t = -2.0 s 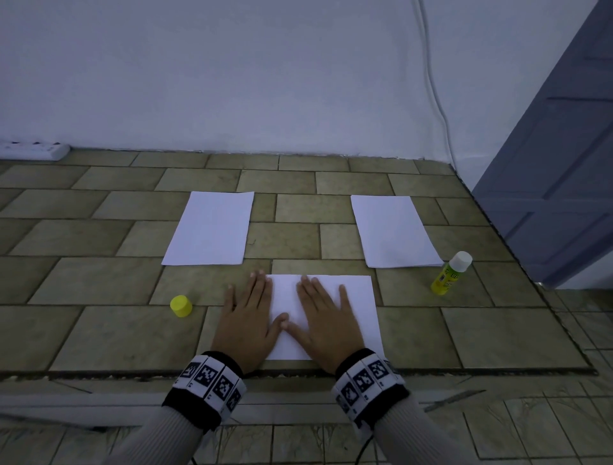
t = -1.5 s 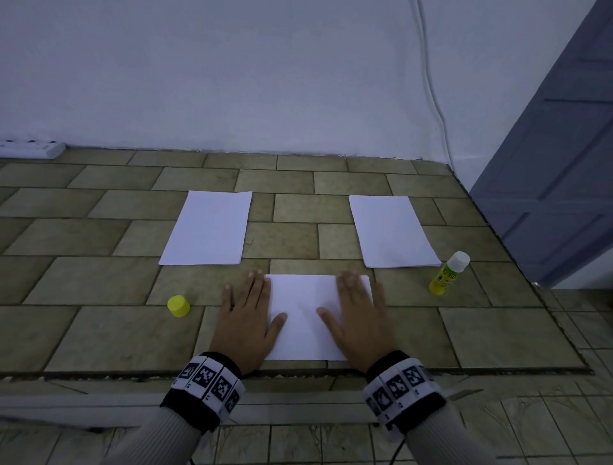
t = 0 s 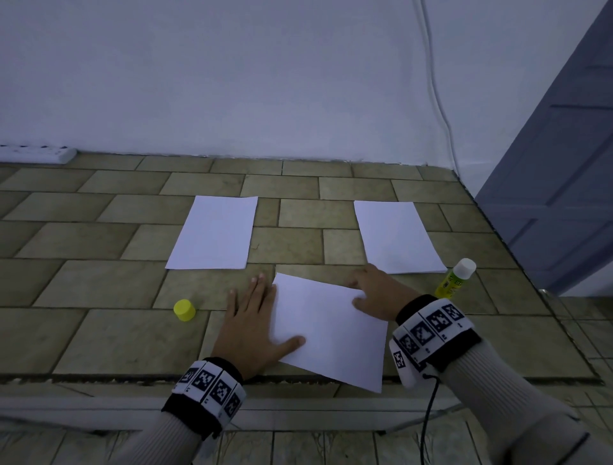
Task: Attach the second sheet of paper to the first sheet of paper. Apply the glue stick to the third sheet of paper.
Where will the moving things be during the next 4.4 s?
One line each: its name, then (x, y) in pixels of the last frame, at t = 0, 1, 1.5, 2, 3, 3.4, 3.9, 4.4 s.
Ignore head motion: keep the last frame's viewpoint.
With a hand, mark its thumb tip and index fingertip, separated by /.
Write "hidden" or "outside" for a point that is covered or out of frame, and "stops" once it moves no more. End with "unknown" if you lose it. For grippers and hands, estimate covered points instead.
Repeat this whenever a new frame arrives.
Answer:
glued pair of white paper sheets: (328, 331) (311, 238) stops
white paper sheet: (215, 232) (215, 232) (215, 232) (214, 231) (312, 248) (334, 329) stops
yellow glue stick: (455, 279) (455, 279) (455, 279) (455, 279) (451, 280) (446, 282) (383, 271) (311, 270)
left hand: (302, 335)/(273, 281) (294, 316)/(269, 278) (295, 313)/(273, 279) (244, 238)/(217, 228) (296, 294)/(292, 251) (287, 372)/(309, 321) (296, 341)/(271, 302) (292, 336)/(272, 306)
right hand: (356, 297)/(355, 287) (341, 257)/(343, 247) (338, 245)/(341, 235) (447, 248)/(486, 220) (442, 286)/(457, 275) (435, 293)/(450, 275) (378, 281)/(383, 266) (302, 280)/(307, 271)

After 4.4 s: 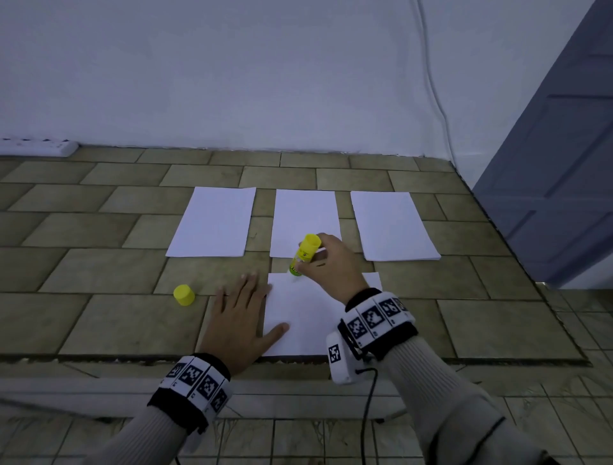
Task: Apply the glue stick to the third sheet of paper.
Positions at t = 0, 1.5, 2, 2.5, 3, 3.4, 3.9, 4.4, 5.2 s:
yellow glue stick: (305, 254) (389, 258) (280, 288) (323, 289) (388, 289) (295, 322) (304, 323) (397, 323) (277, 325)
left hand: (288, 319)/(270, 292) (288, 325)/(268, 284) (294, 336)/(268, 279) (293, 336)/(268, 279) (292, 336)/(269, 281) (273, 308)/(267, 290) (270, 312)/(266, 292) (268, 311)/(266, 285) (268, 308)/(268, 291)
right hand: (297, 265)/(302, 256) (381, 264)/(391, 259) (270, 300)/(279, 290) (315, 298)/(321, 292) (379, 296)/(386, 295) (287, 333)/(293, 321) (297, 335)/(300, 320) (390, 335)/(388, 321) (273, 338)/(274, 321)

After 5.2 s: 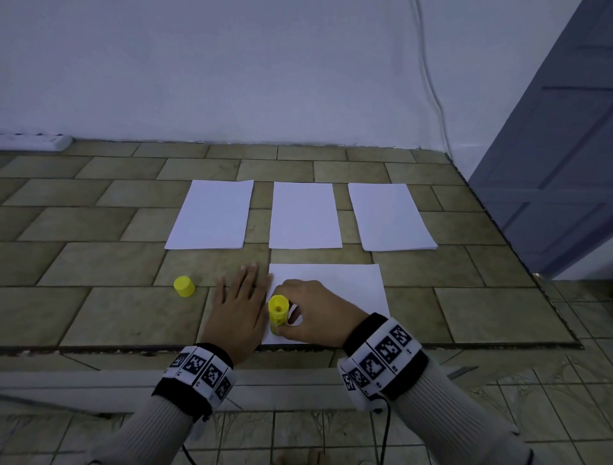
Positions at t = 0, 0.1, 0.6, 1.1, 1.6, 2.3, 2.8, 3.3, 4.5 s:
yellow glue stick: (278, 314) (276, 303) (283, 250) (329, 310) (324, 280) (370, 284) (390, 302) (377, 255) (439, 246)
right hand: (274, 326)/(274, 310) (273, 318)/(274, 304) (283, 262)/(287, 253) (322, 322)/(325, 310) (322, 293)/(323, 284) (363, 295)/(363, 286) (381, 311)/(380, 302) (371, 262)/(375, 257) (428, 253)/(448, 242)

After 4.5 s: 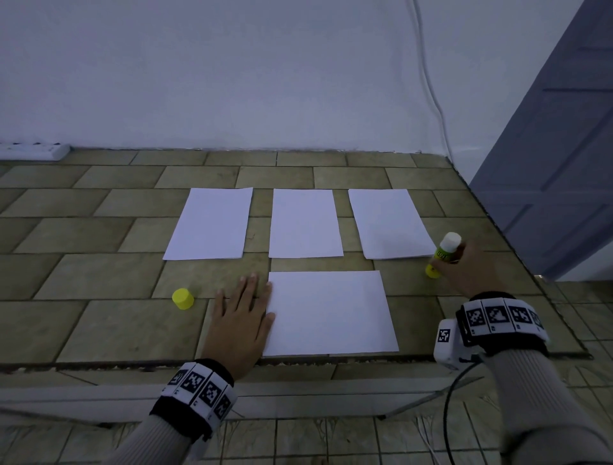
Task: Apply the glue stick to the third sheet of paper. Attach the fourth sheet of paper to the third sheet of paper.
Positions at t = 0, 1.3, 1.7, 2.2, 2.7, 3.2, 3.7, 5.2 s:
white paper sheet: (390, 223) (388, 223) (350, 212) (317, 270) (328, 290) (326, 309) stops
left hand: (269, 310)/(265, 290) (275, 314)/(268, 279) (260, 277)/(253, 266) (271, 282)/(277, 255) (278, 291)/(285, 276) (277, 311)/(277, 296) stops
right hand: (431, 261)/(452, 249) (373, 249)/(391, 244) (357, 243)/(367, 230) (364, 304)/(351, 276) (383, 299)/(378, 281) (378, 316)/(372, 293) (381, 320)/(376, 297) (382, 321)/(378, 299)

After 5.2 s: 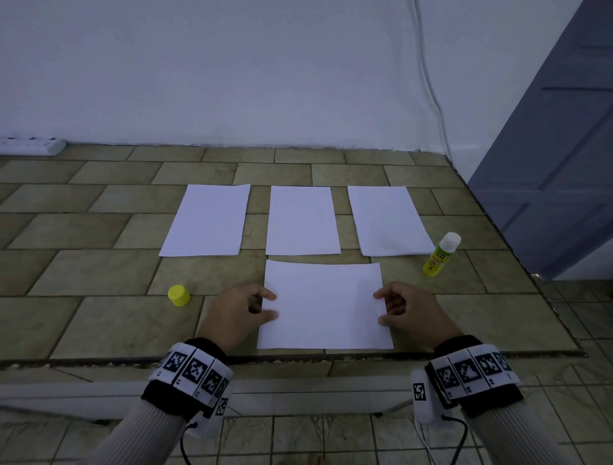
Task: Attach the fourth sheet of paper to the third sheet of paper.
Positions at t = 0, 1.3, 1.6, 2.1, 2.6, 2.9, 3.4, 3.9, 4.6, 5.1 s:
white paper sheet: (324, 306) (323, 307) (323, 307) (323, 307) (323, 307) (326, 310) (331, 313) (340, 214) (302, 219) (302, 220)
left hand: (277, 309)/(275, 296) (291, 292)/(272, 273) (291, 293)/(271, 278) (291, 294)/(274, 272) (303, 303)/(276, 267) (307, 311)/(276, 267) (308, 312)/(281, 270) (307, 305)/(274, 261) (305, 306)/(281, 268) (305, 306)/(282, 269)
right hand: (379, 319)/(374, 296) (349, 298)/(357, 268) (350, 293)/(363, 267) (352, 296)/(363, 266) (349, 295)/(346, 272) (359, 292)/(362, 273) (377, 273)/(366, 277) (397, 208)/(382, 196) (328, 239)/(330, 225) (327, 244)/(333, 233)

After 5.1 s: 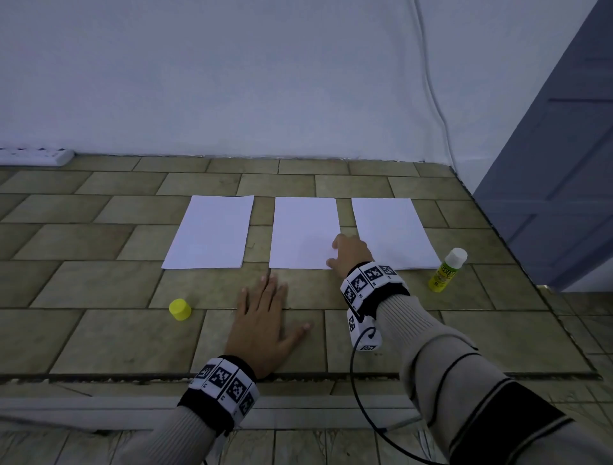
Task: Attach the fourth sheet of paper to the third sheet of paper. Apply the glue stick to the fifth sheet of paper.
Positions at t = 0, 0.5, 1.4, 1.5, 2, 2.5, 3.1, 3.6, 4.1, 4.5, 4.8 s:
white paper sheet: (211, 232) (211, 232) (214, 229) (220, 217) (338, 320) (336, 322) (332, 328) stops
yellow glue stick: (447, 269) (447, 269) (445, 270) (441, 270) (434, 270) (386, 271) (319, 269) (284, 270) (299, 271) (377, 270) (386, 267)
left hand: (308, 322)/(285, 283) (276, 257)/(262, 238) (225, 240)/(202, 232) (230, 232)/(207, 218) (301, 351)/(313, 310) (306, 324)/(280, 287) (294, 333)/(271, 288) (296, 333)/(275, 292) (295, 334)/(275, 290) (295, 335)/(274, 291) (298, 339)/(274, 291)
right hand: (331, 257)/(337, 246) (380, 215)/(388, 199) (445, 264)/(453, 264) (440, 266)/(453, 263) (431, 266)/(443, 256) (378, 266)/(380, 255) (310, 282)/(320, 256) (281, 283)/(287, 270) (294, 282)/(301, 266) (373, 280)/(382, 273) (377, 276)/(390, 269)

